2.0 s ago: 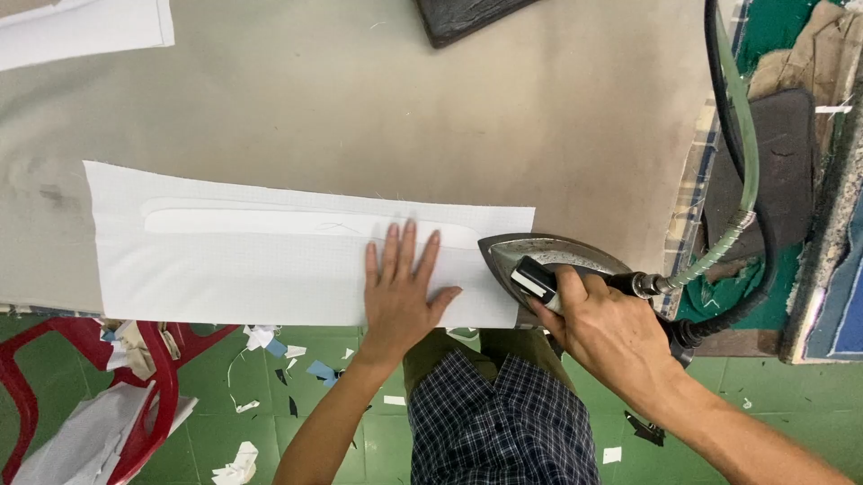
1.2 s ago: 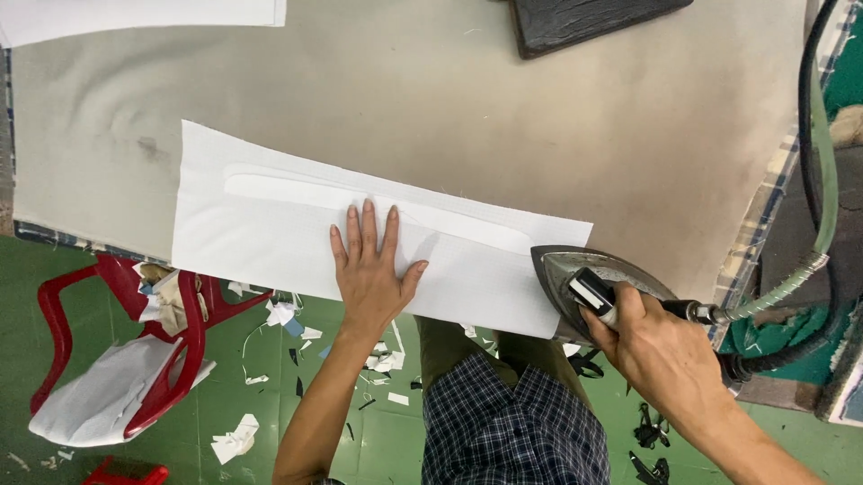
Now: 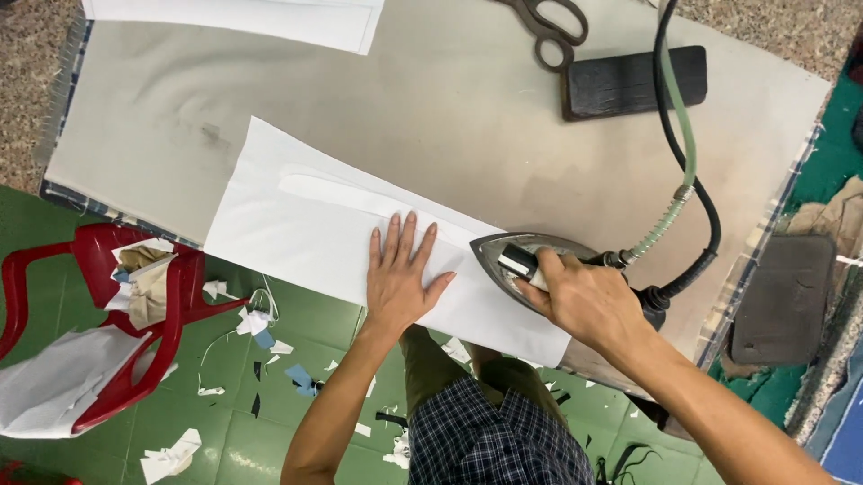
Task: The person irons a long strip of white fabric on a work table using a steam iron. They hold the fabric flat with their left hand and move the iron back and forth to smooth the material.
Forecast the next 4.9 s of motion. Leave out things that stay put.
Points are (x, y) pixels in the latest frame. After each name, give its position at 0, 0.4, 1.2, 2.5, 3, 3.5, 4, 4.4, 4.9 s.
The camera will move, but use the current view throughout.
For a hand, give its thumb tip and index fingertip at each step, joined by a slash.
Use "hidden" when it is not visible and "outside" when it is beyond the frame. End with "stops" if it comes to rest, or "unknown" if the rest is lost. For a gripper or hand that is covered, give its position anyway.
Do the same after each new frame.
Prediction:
steam iron: (556, 275) (557, 276) (558, 274) (553, 276) (557, 277) (570, 279) (571, 288) (573, 287) (572, 281)
left hand: (454, 271)/(435, 225) (373, 236)/(338, 194) (393, 248)/(357, 212) (219, 124)/(238, 118) (464, 270)/(449, 223) (454, 269)/(436, 222) (374, 235)/(345, 193) (383, 242)/(361, 194) (383, 241)/(360, 195)
right hand: (526, 287)/(546, 262) (530, 289)/(552, 263) (526, 288)/(558, 269) (520, 296)/(532, 258) (544, 303)/(552, 285) (541, 299)/(570, 285) (627, 350)/(617, 320) (562, 318)/(569, 269) (544, 292)/(546, 237)

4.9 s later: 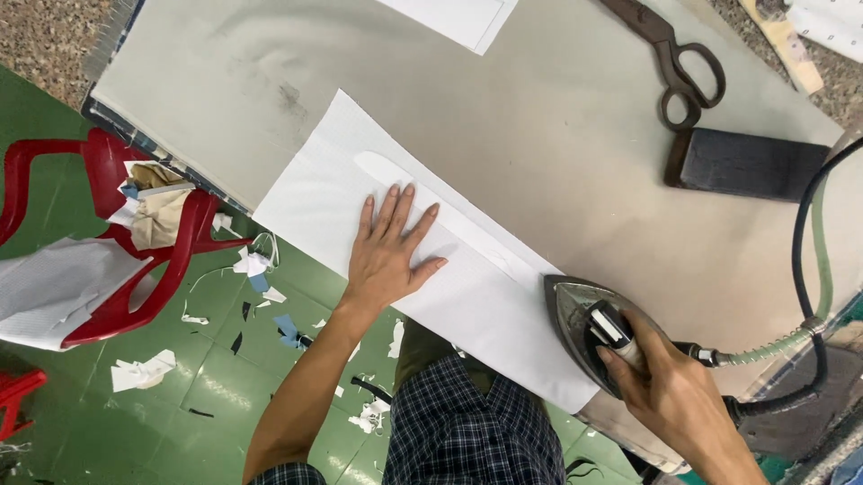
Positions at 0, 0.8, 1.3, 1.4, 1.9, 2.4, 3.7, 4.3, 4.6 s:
steam iron: (623, 344) (531, 258) (520, 251) (523, 260) (522, 263) (522, 263) (534, 265) stops
black rectangular weight block: (748, 164) (748, 164) (748, 164) (748, 164) (759, 188) (706, 303) (653, 360) stops
left hand: (446, 257)/(436, 204) (449, 254)/(439, 203) (440, 262)/(422, 207) (437, 261)/(416, 206) (429, 262)/(408, 204) (435, 262)/(416, 205) (375, 232)/(364, 223) (407, 240)/(398, 177) (406, 234)/(399, 176)
right hand: (606, 360)/(621, 304) (487, 270)/(520, 250) (487, 282)/(519, 259) (528, 279)/(558, 232) (671, 234)/(708, 206) (669, 316)/(705, 276) (505, 294)/(528, 248) (493, 280)/(514, 235) (491, 272)/(515, 231)

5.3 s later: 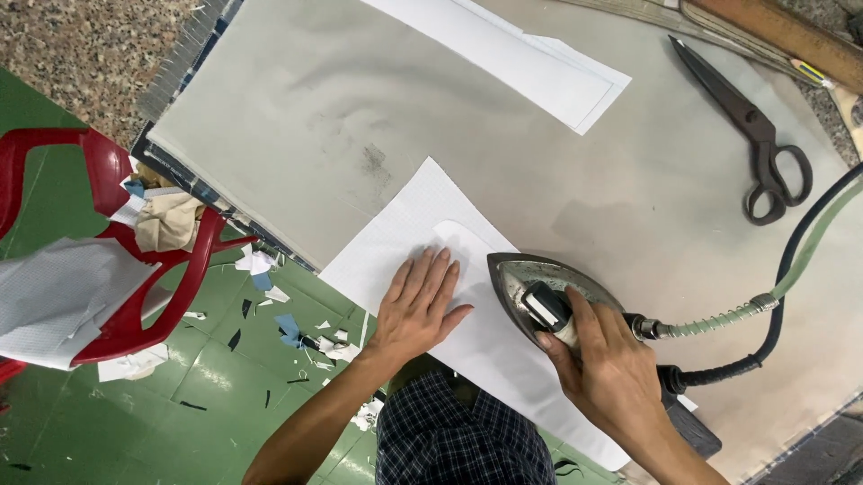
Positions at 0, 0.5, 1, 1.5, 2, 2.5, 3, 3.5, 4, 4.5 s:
steam iron: (566, 315) (568, 316) (564, 314) (552, 300) (554, 301) (555, 300) (544, 287) (546, 286) (548, 286) (537, 266)
left hand: (476, 306)/(456, 263) (487, 309)/(476, 251) (485, 304)/(475, 249) (452, 286)/(433, 234) (465, 282)/(458, 218) (464, 275)/(456, 216) (458, 270)/(448, 214) (462, 275)/(453, 219) (461, 274)/(451, 216) (451, 281)/(432, 239)
right hand: (544, 339)/(573, 291) (545, 337)/(573, 290) (534, 327)/(569, 292) (521, 310)/(558, 277) (524, 313)/(559, 281) (521, 315)/(559, 278) (505, 298)/(543, 268) (517, 312)/(537, 263) (506, 309)/(543, 260) (505, 277)/(539, 254)

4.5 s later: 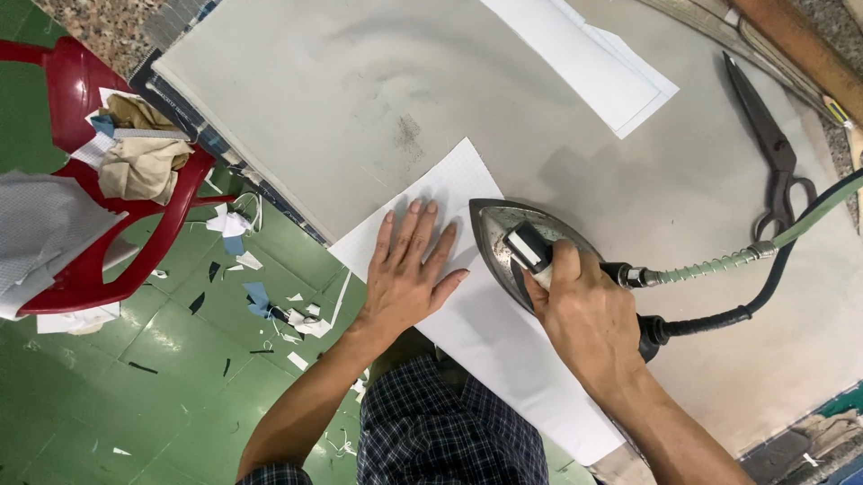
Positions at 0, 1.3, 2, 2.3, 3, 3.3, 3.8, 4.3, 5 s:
steam iron: (546, 264) (563, 300) (544, 254) (545, 255) (536, 225) (532, 247) (539, 267) (538, 281) (490, 236)
right hand: (527, 273)/(564, 254) (543, 312)/(582, 295) (529, 251)/(567, 241) (531, 252)/(567, 240) (507, 232)/(534, 201) (506, 262)/(527, 237) (522, 272)/(509, 219) (500, 276)/(531, 252) (446, 212)/(481, 182)

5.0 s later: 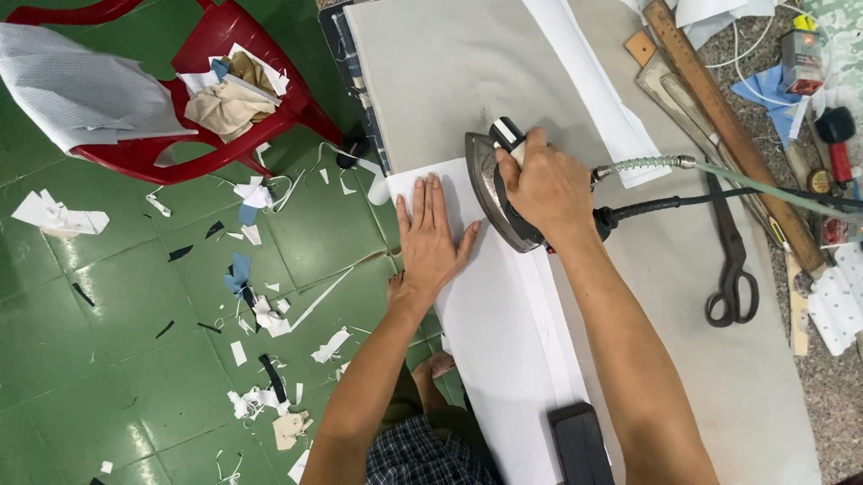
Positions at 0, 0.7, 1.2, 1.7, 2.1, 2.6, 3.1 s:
steam iron: (523, 193) (523, 196) (524, 201) (526, 201) (528, 211) (531, 214) (525, 191)
right hand: (502, 157)/(531, 152) (494, 152)/(528, 155) (499, 157)/(526, 156) (504, 159)/(526, 143) (503, 169)/(530, 167) (503, 180)/(530, 186) (497, 164)/(529, 163)

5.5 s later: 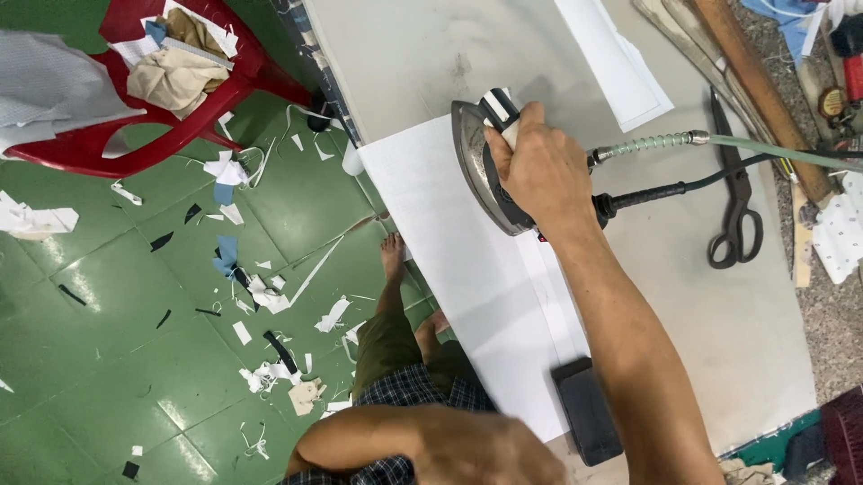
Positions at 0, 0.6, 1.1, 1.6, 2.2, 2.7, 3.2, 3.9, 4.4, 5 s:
steam iron: (514, 168) (520, 171) (519, 172) (517, 172) (521, 178) (512, 152) (505, 135) (514, 168) (516, 167) (521, 164)
black rectangular weight block: (589, 411) (592, 410) (549, 302) (553, 304) (553, 301) (553, 301) (553, 301) (553, 301) (532, 289) (561, 293)
right hand: (488, 130)/(527, 139) (502, 137)/(518, 112) (497, 134)/(516, 106) (486, 139)/(516, 119) (486, 149)/(522, 148) (478, 125)/(516, 120) (473, 107)/(511, 104) (483, 137)/(518, 136) (486, 142)/(517, 142) (475, 145)/(510, 144)

